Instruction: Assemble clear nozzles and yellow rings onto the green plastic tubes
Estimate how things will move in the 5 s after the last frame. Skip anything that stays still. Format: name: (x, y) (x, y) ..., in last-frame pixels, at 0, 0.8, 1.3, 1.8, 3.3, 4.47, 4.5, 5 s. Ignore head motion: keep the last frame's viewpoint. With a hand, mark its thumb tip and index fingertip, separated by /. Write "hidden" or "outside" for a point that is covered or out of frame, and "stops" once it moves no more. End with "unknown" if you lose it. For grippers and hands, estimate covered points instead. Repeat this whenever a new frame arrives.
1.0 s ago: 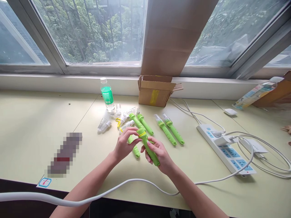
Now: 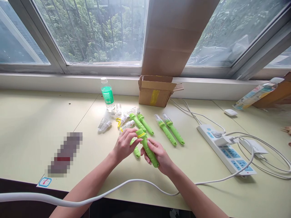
green plastic tube: (148, 148) (148, 149) (149, 148) (150, 148) (148, 149) (160, 141) stops
yellow ring: (142, 135) (141, 136) (142, 134) (143, 135) (142, 136) (159, 127) stops
left hand: (140, 140)/(138, 139) (140, 140)/(137, 140) (139, 139)/(138, 138) (140, 141)/(139, 138) (141, 141)/(137, 139) (136, 138)/(134, 143) (136, 138)/(134, 143) (139, 136)/(130, 119)
right hand: (147, 141)/(142, 144) (146, 141)/(144, 149) (147, 143)/(146, 143) (148, 141)/(143, 146) (147, 141)/(143, 147) (162, 134)/(154, 135) stops

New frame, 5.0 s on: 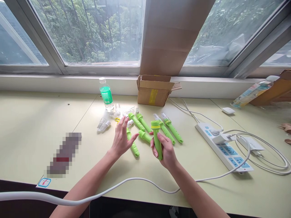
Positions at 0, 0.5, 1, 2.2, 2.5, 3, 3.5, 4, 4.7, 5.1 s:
green plastic tube: (133, 146) (133, 146) (134, 144) (134, 142) (134, 142) (134, 142) (134, 142) (137, 147) (138, 147) (140, 144)
left hand: (137, 135)/(129, 118) (134, 133)/(131, 127) (132, 132)/(130, 128) (124, 129)/(127, 123) (124, 128)/(125, 121) (122, 126)/(122, 121) (124, 127)/(123, 120) (136, 136)/(138, 131) (141, 134)/(140, 127) (142, 132)/(140, 126)

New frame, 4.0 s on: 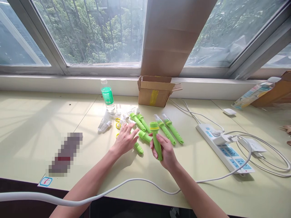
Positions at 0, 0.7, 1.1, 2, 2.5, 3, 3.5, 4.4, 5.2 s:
green plastic tube: (156, 141) (155, 142) (155, 141) (154, 142) (154, 142) (153, 142) (154, 142) (152, 143) (147, 147)
yellow ring: (154, 128) (153, 129) (153, 129) (151, 129) (151, 130) (150, 130) (150, 130) (149, 132) (142, 136)
white spray nozzle with red dot: (132, 127) hidden hidden (133, 122) (136, 124) (135, 124) (137, 123) (134, 126) (133, 124)
left hand: (137, 136)/(139, 131) (142, 134)/(141, 128) (143, 133)/(141, 126) (133, 128)/(136, 124) (136, 129)/(137, 128) (137, 130)/(135, 131) (137, 129)/(137, 125) (137, 130)/(135, 122) (137, 127)/(131, 119)
right hand: (157, 134)/(150, 136) (155, 135)/(149, 137) (155, 135)/(149, 136) (154, 135)/(148, 137) (154, 136)/(147, 137) (153, 136)/(147, 137) (153, 136)/(147, 137) (151, 137)/(145, 139) (144, 141)/(142, 147)

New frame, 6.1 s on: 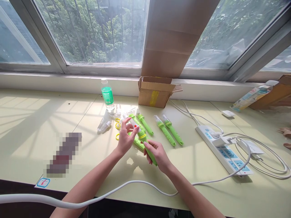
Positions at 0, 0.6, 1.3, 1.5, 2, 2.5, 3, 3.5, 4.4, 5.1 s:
white spray nozzle with red dot: (134, 125) (134, 125) (134, 125) (134, 125) (133, 126) (134, 126) (138, 127) (138, 128) (140, 127) (136, 129)
left hand: (138, 128)/(132, 119) (139, 128)/(133, 119) (139, 128)/(133, 120) (139, 128)/(132, 120) (139, 128)/(131, 121) (138, 127)/(131, 120) (145, 135)/(136, 122) (145, 136)/(137, 123) (128, 129)/(129, 123) (121, 122)/(118, 114)
right hand: (144, 142)/(142, 148) (144, 143)/(146, 152) (144, 143)/(145, 152) (143, 143)/(145, 151) (142, 146)/(143, 153) (144, 144)/(145, 151) (145, 143)/(147, 151) (144, 143)/(146, 151) stops

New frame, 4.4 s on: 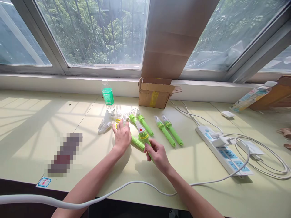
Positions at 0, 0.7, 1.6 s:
clear plastic nozzle cap: (121, 123) (117, 126) (135, 129)
left hand: (129, 129)/(129, 123) (121, 123)/(118, 115) (140, 133)/(136, 124)

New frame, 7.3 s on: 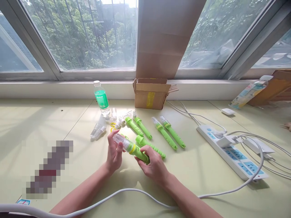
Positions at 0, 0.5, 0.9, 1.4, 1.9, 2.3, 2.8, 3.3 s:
green plastic tube: (140, 155) (141, 150) (141, 150) (141, 150) (141, 150) (142, 151) (141, 151) (141, 149)
left hand: (120, 143)/(119, 132) (124, 138)/(120, 132) (124, 138)/(120, 131) (123, 138)/(119, 131) (123, 139)/(119, 132) (124, 139)/(120, 132) stops
right hand: (139, 157)/(141, 155) (142, 152)/(141, 146) (141, 153)/(141, 145) (141, 154)/(141, 147) (141, 154)/(142, 148) (141, 154)/(141, 149) (143, 154)/(142, 155) (142, 153)/(141, 148)

